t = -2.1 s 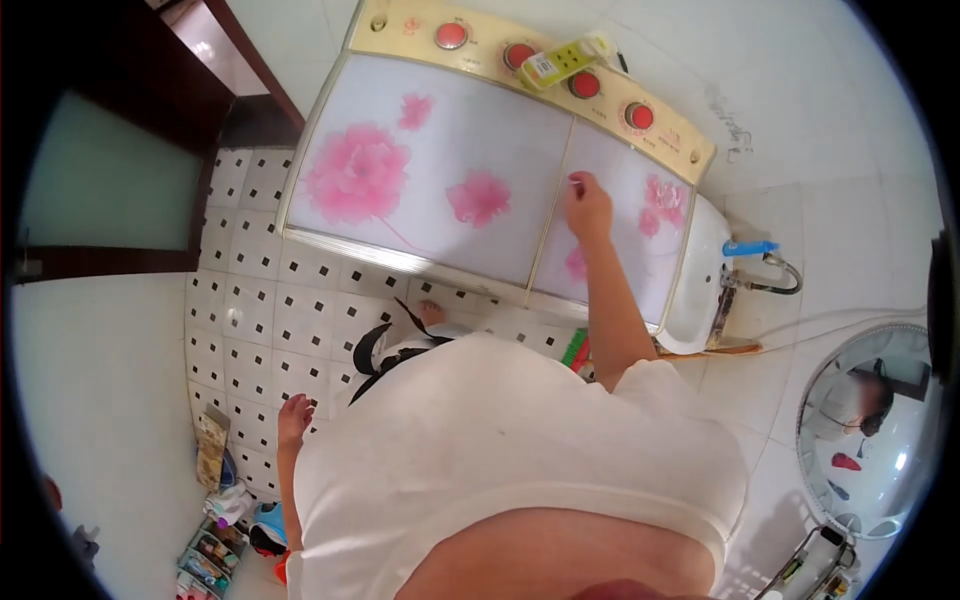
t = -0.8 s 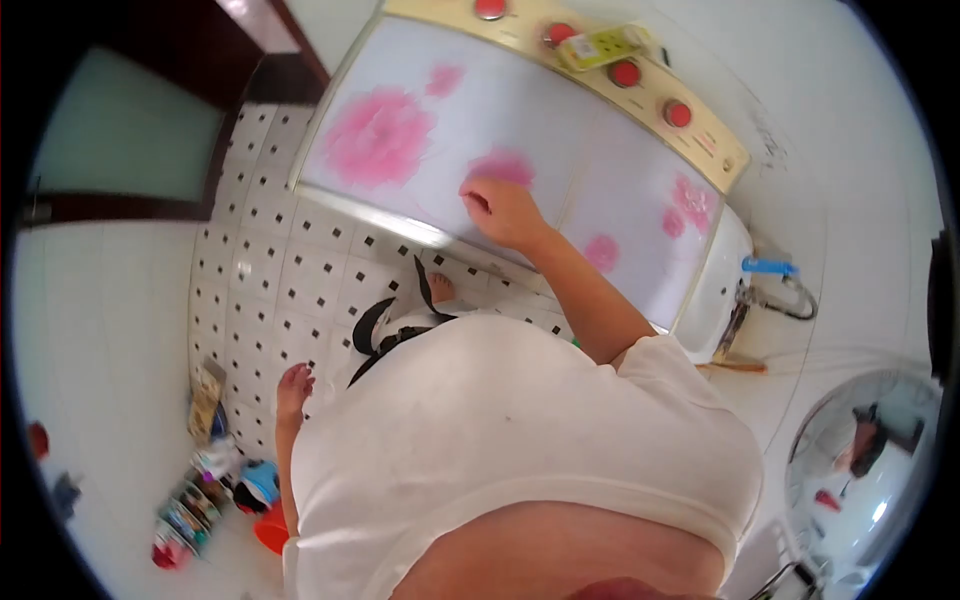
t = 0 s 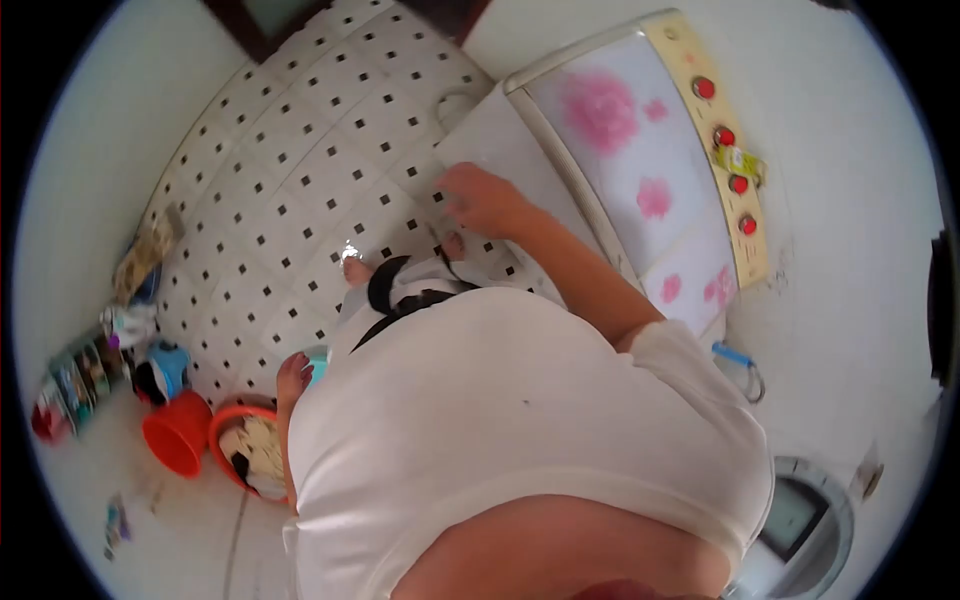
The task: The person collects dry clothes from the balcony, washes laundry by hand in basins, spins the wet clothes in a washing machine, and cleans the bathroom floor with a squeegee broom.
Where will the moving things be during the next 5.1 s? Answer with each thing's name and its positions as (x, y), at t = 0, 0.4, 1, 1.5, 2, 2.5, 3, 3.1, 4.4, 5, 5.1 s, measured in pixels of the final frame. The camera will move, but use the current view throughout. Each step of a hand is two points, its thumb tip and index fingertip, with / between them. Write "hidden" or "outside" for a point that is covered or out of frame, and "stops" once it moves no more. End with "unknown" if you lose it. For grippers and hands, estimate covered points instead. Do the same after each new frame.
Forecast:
left hand: (300, 355)/(301, 351) (227, 332)/(232, 329) (183, 292)/(191, 291) (142, 229)/(146, 231) outside/(254, 1) outside (513, 8)/(555, 19) (513, 27)/(560, 41) (502, 89)/(525, 124) stops
right hand: (452, 208)/(444, 185) (452, 223)/(459, 216) (358, 84)/(363, 90) (370, 70)/(376, 71) (383, 208)/(378, 211) (376, 163)/(382, 163) (188, 111)/(190, 116) (188, 91)/(190, 97) (192, 83)/(196, 87) (189, 77)/(191, 78) (199, 97)/(202, 100)

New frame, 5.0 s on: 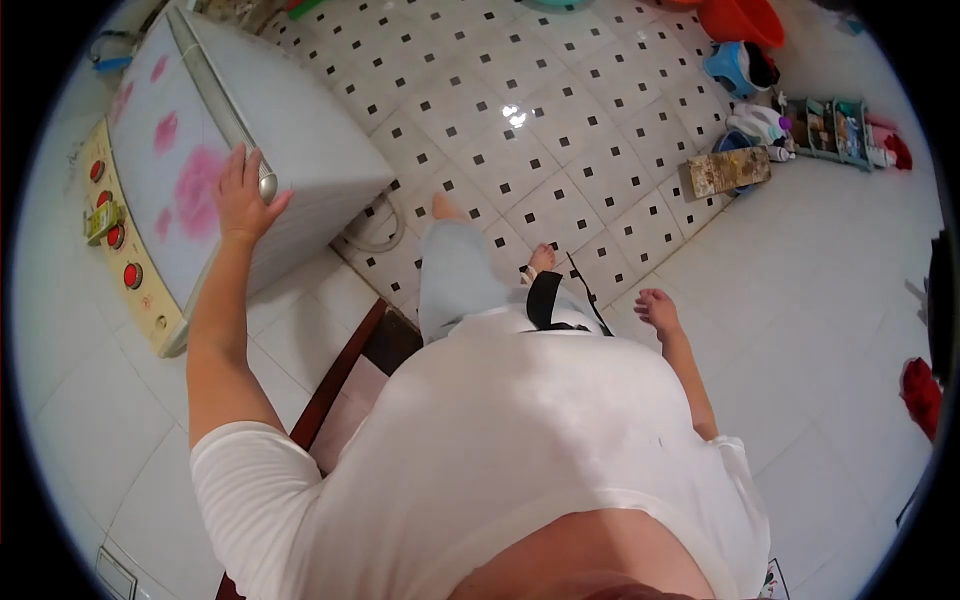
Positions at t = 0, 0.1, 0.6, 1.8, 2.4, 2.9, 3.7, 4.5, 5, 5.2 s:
green and red squeegee broom with orange handle: (303, 7) (303, 7) (303, 7) outside outside outside (528, 62) (392, 11) (390, 54) (330, 22)
left hand: (283, 190)/(258, 150) (281, 193)/(257, 150) (264, 184)/(242, 151) (183, 22)/(163, 28) (183, 25)/(164, 30) (184, 24)/(163, 26) (226, 93)/(189, 90) unknown
right hand: (641, 292)/(639, 292) (629, 259)/(626, 257) (538, 75)/(537, 77) outside outside outside (593, 31)/(606, 39) outside (393, 34)/(404, 36) (324, 11)/(328, 12)

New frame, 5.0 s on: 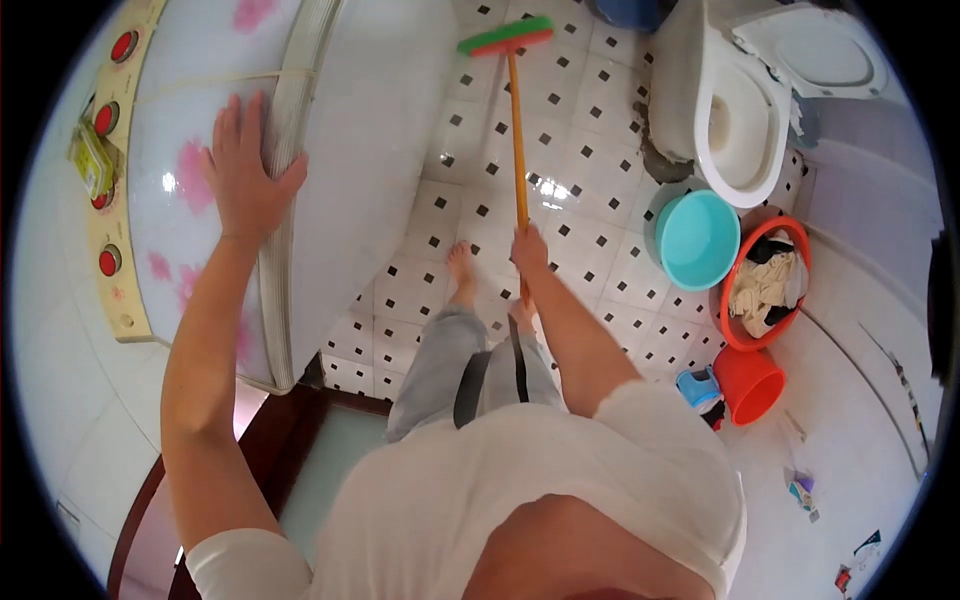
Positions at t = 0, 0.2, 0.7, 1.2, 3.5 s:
green and red squeegee broom with orange handle: (518, 139) (521, 50) (561, 236) (577, 149) (471, 299)
left hand: (298, 153)/(260, 94) (295, 155)/(261, 93) (295, 154)/(260, 91) (294, 149)/(260, 91) (296, 367)/(271, 330)
right hand: (516, 226)/(522, 232) (513, 105)/(512, 119) (581, 360)/(585, 367) (594, 272)/(593, 285) (467, 396)/(469, 402)

